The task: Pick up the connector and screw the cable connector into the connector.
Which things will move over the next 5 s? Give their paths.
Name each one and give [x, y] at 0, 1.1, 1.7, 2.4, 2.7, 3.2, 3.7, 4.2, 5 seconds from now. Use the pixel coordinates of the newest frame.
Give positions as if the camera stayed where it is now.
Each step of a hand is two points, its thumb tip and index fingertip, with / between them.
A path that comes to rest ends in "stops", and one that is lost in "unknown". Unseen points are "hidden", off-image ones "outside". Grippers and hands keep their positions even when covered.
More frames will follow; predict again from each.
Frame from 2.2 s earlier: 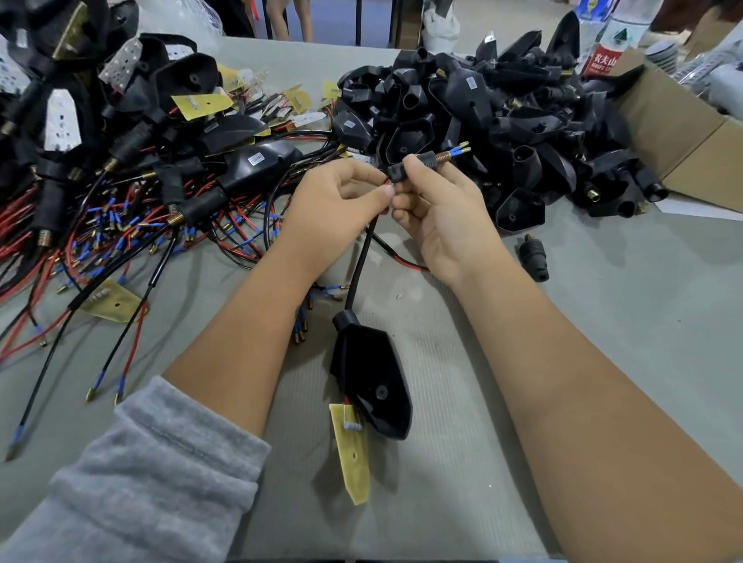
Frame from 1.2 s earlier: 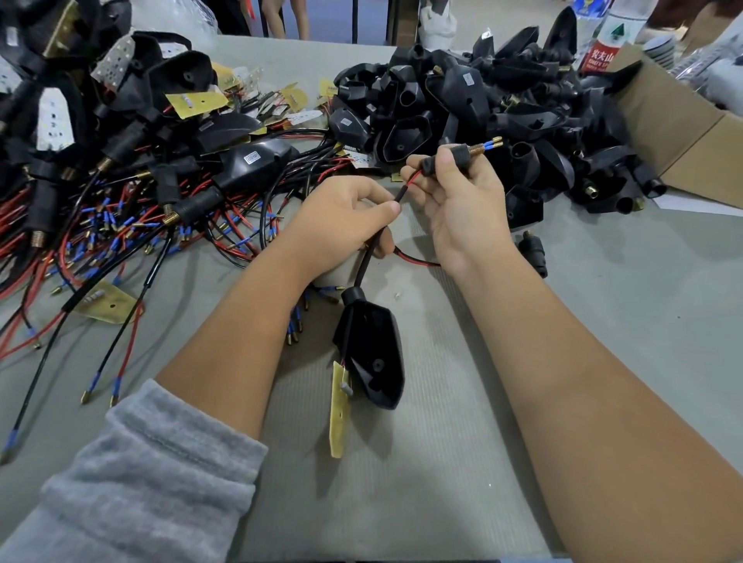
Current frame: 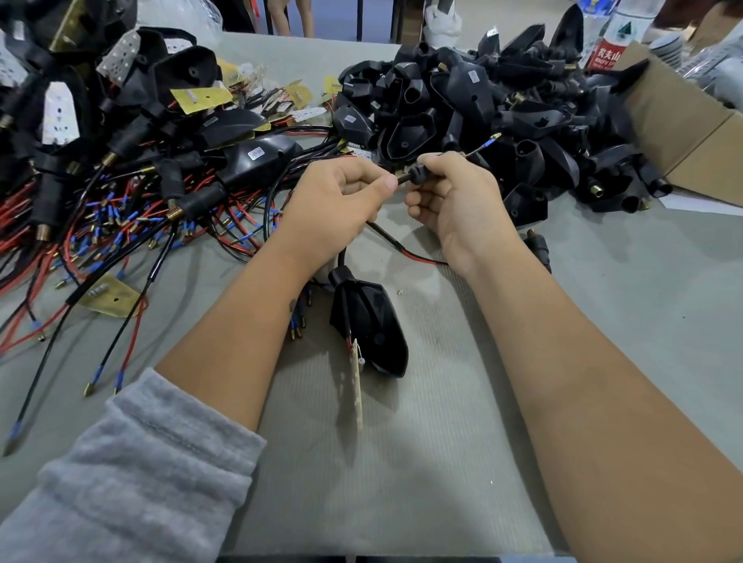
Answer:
black lamp housing with wired LED board: [369, 325] [370, 309] [374, 221] [374, 207] [372, 182] [364, 172] [364, 172] [323, 155] [302, 136]
black connector with brass thread: [430, 172] [415, 169] [507, 153] [444, 162] [462, 159] [454, 157] [444, 160] [411, 159] [390, 153]
left hand: [389, 174]/[397, 188] [396, 193]/[404, 222] [383, 173]/[388, 205] [381, 207]/[389, 168] [353, 164]/[352, 159] [349, 166]/[358, 171] [358, 172]/[332, 152] [320, 150]/[318, 135] [302, 136]/[307, 141]
right hand: [422, 162]/[415, 171] [395, 165]/[403, 178] [498, 137]/[494, 142] [416, 157]/[422, 163] [436, 150]/[440, 152] [425, 147]/[432, 156] [441, 139]/[430, 152] [444, 142]/[424, 145] [438, 162]/[439, 157]

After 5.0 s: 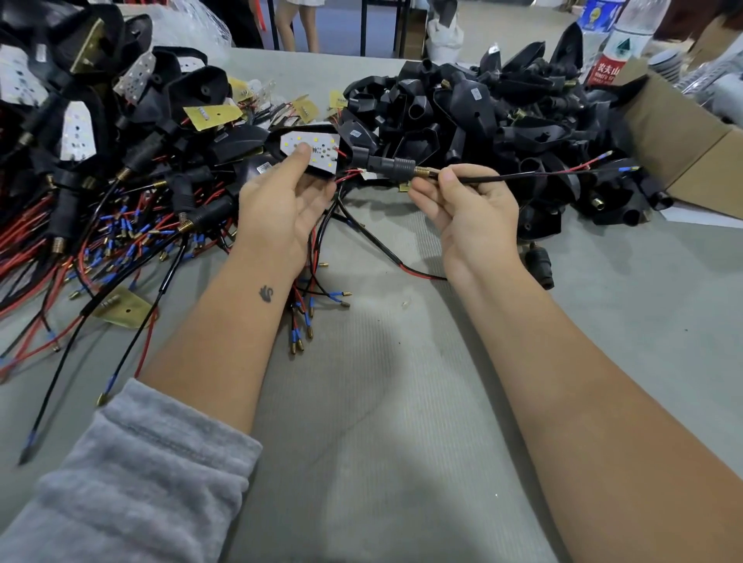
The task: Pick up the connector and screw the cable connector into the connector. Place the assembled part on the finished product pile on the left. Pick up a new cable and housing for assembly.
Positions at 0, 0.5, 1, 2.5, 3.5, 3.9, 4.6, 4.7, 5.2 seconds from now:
black lamp housing with wired LED board: [309, 151] [267, 136] [316, 107] [161, 64] stops
black connector with brass thread: [395, 168] [343, 165] [334, 157] [127, 129] stops
black cable with yellow LED board: [376, 243] [376, 243] hidden [371, 221] [384, 231] [452, 112] [498, 114] [496, 132] [491, 152]
left hand: [310, 152]/[314, 157] [369, 175]/[381, 172] [347, 174]/[356, 182] [276, 131]/[283, 141] [352, 185]/[353, 148] [332, 168]/[351, 158] [425, 181]/[444, 200] [415, 175]/[431, 197] [380, 183]/[385, 207]
right hand: [441, 177]/[443, 172] [398, 185]/[392, 181] [361, 222]/[361, 219] [390, 228]/[390, 230] [365, 232]/[371, 232] [468, 148]/[460, 155] [472, 135]/[479, 117] [475, 136]/[475, 125] [503, 136]/[481, 144]

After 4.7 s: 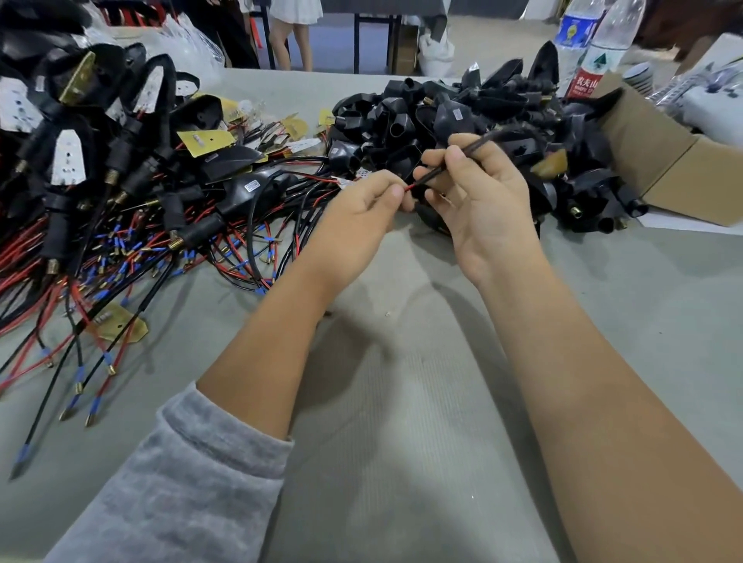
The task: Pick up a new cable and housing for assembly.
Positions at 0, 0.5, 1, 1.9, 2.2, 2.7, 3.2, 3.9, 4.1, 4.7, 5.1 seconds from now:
black cable with yellow LED board: [467, 150] [464, 168] [464, 159] [490, 178] [497, 176] [526, 176] [539, 172] [529, 176] [526, 180] [524, 171] [505, 174]
black lamp housing: hidden [444, 218] [444, 218] [444, 218] [444, 218] [417, 272] [419, 271] [385, 207] [392, 197] [396, 194] [406, 184]
left hand: [394, 190]/[410, 211] [363, 198]/[368, 221] [358, 209]/[368, 225] [370, 207]/[381, 216] [402, 235]/[406, 233] [427, 268]/[399, 181] [432, 268]/[420, 213] [373, 208]/[373, 197] [375, 202]/[379, 195] [390, 207]/[392, 188] [396, 199]/[383, 168]
right hand: [449, 153]/[449, 143] [477, 152]/[456, 160] [482, 166]/[474, 152] [435, 173]/[417, 182] [410, 195]/[398, 198] [455, 170]/[433, 187] [471, 171]/[438, 181] [422, 189]/[423, 188] [420, 199]/[416, 196] [418, 200]/[420, 191] [413, 187]/[401, 194]

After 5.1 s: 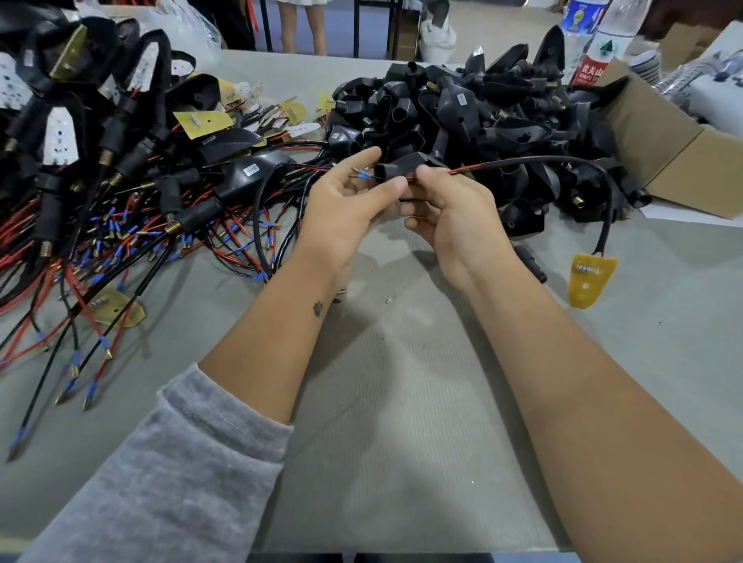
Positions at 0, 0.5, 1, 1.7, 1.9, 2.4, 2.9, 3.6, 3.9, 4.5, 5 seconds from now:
black cable with yellow LED board: [511, 160] [487, 172] [446, 181] [395, 163] [403, 178] [305, 170] [296, 168] [291, 178] [302, 174] [291, 184] [287, 175]
black lamp housing: [409, 169] [408, 187] [414, 190] [390, 176] [398, 178] [373, 164] [368, 171] [372, 172] [388, 191] [401, 202] [392, 202]
left hand: [399, 185]/[385, 153] [371, 159]/[402, 158] [364, 173]/[371, 157] [332, 161]/[349, 157] [355, 159]/[378, 156] [305, 164]/[327, 163] [307, 164]/[326, 166] [315, 166]/[330, 164] [347, 166]/[360, 172] [372, 175]/[387, 178] [351, 172]/[372, 181]
right hand: [416, 173]/[404, 179] [424, 168]/[411, 184] [432, 172]/[417, 177] [438, 166]/[430, 169] [425, 183]/[417, 193] [385, 210]/[399, 179] [420, 179]/[440, 160] [426, 185]/[427, 182] [407, 192]/[404, 184] [411, 194]/[407, 180] [392, 205]/[400, 198]

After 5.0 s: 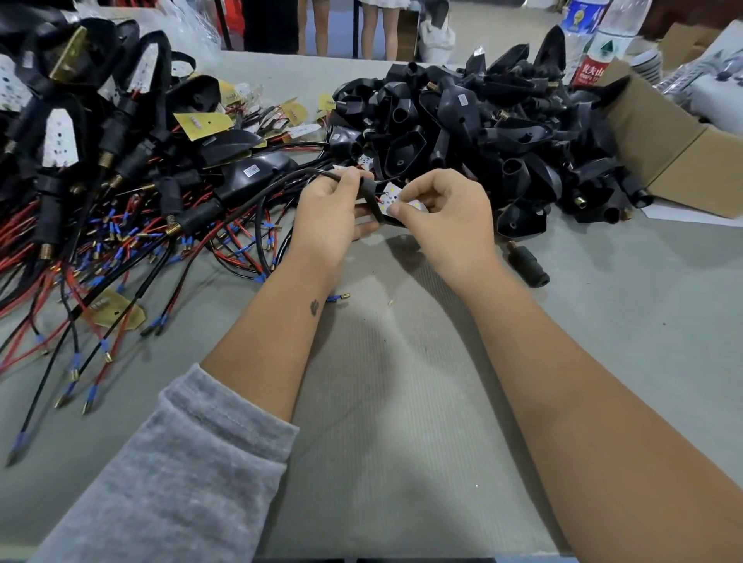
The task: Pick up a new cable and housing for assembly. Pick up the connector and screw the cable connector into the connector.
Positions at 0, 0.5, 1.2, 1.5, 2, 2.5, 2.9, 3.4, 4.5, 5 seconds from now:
black cable with yellow LED board: [288, 176] [285, 177] [282, 148] [281, 144] [283, 153] [283, 162] [287, 175] [353, 197] [357, 272] [388, 293]
black lamp housing: [395, 203] [397, 201] [405, 202] [396, 216] [392, 230] [394, 229] [400, 237] [430, 294] [454, 367] [432, 436]
black connector with brass thread: [528, 266] [528, 266] [528, 266] [528, 266] [528, 266] [529, 266] [467, 244] [422, 186] [422, 192] [410, 187]
left hand: [352, 173]/[373, 182] [335, 164]/[365, 176] [362, 152]/[382, 161] [384, 182]/[388, 164] [383, 197]/[368, 164] [384, 199]/[370, 170] [400, 210]/[383, 181] [447, 275]/[415, 275] [302, 182]/[311, 168] [386, 197]/[410, 200]
right hand: [393, 206]/[401, 199] [389, 205]/[392, 200] [401, 199]/[398, 207] [390, 201]/[411, 213] [453, 225]/[454, 230] [515, 272]/[529, 251] [464, 250]/[460, 248] [422, 191]/[406, 187] [419, 195]/[412, 187] [407, 190]/[394, 179]

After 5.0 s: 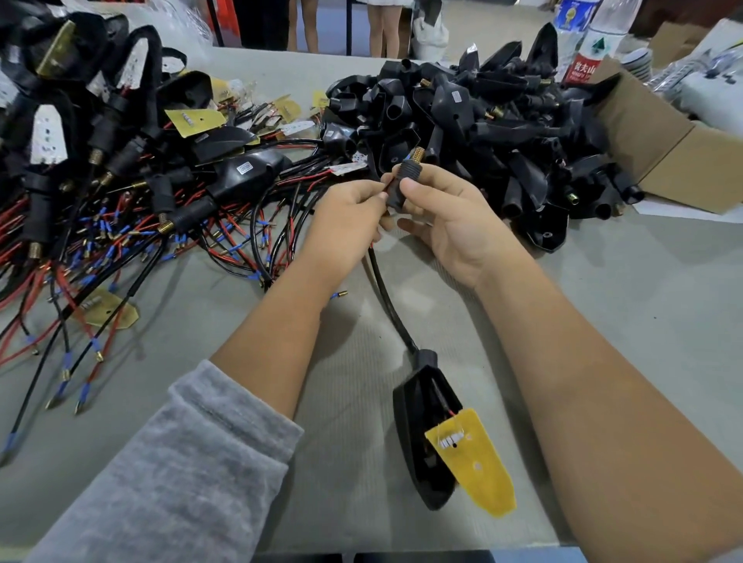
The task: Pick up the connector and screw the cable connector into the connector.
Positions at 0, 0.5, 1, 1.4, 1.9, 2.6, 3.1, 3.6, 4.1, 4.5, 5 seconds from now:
black cable with yellow LED board: [383, 290] [383, 292] [389, 288] [364, 296] [359, 300] [362, 305] [363, 306] [365, 305] [361, 305] stops
black lamp housing: [427, 432] [426, 424] [400, 425] [401, 434] [399, 430] [406, 436] [409, 438] stops
black connector with brass thread: [404, 183] [410, 183] [405, 183] [419, 181] [439, 177] [418, 182] [393, 193] [392, 196] [395, 199] [390, 205] [391, 210]
left hand: [380, 194]/[404, 196] [364, 187]/[373, 189] [380, 197]/[363, 196] [367, 187]/[390, 186] [392, 184]/[401, 189] [391, 188]/[391, 196] [378, 176]/[391, 194] [370, 182]/[385, 195] [379, 179]/[388, 189] [377, 185]/[388, 180] [375, 182]/[382, 170]
right hand: [401, 187]/[388, 175] [405, 186]/[398, 181] [402, 188]/[390, 181] [409, 185]/[409, 173] [437, 184]/[440, 167] [419, 189]/[418, 159] [399, 194]/[388, 181] [425, 182]/[413, 175] [414, 190]/[407, 178] [422, 173]/[407, 176] [426, 172]/[412, 184]

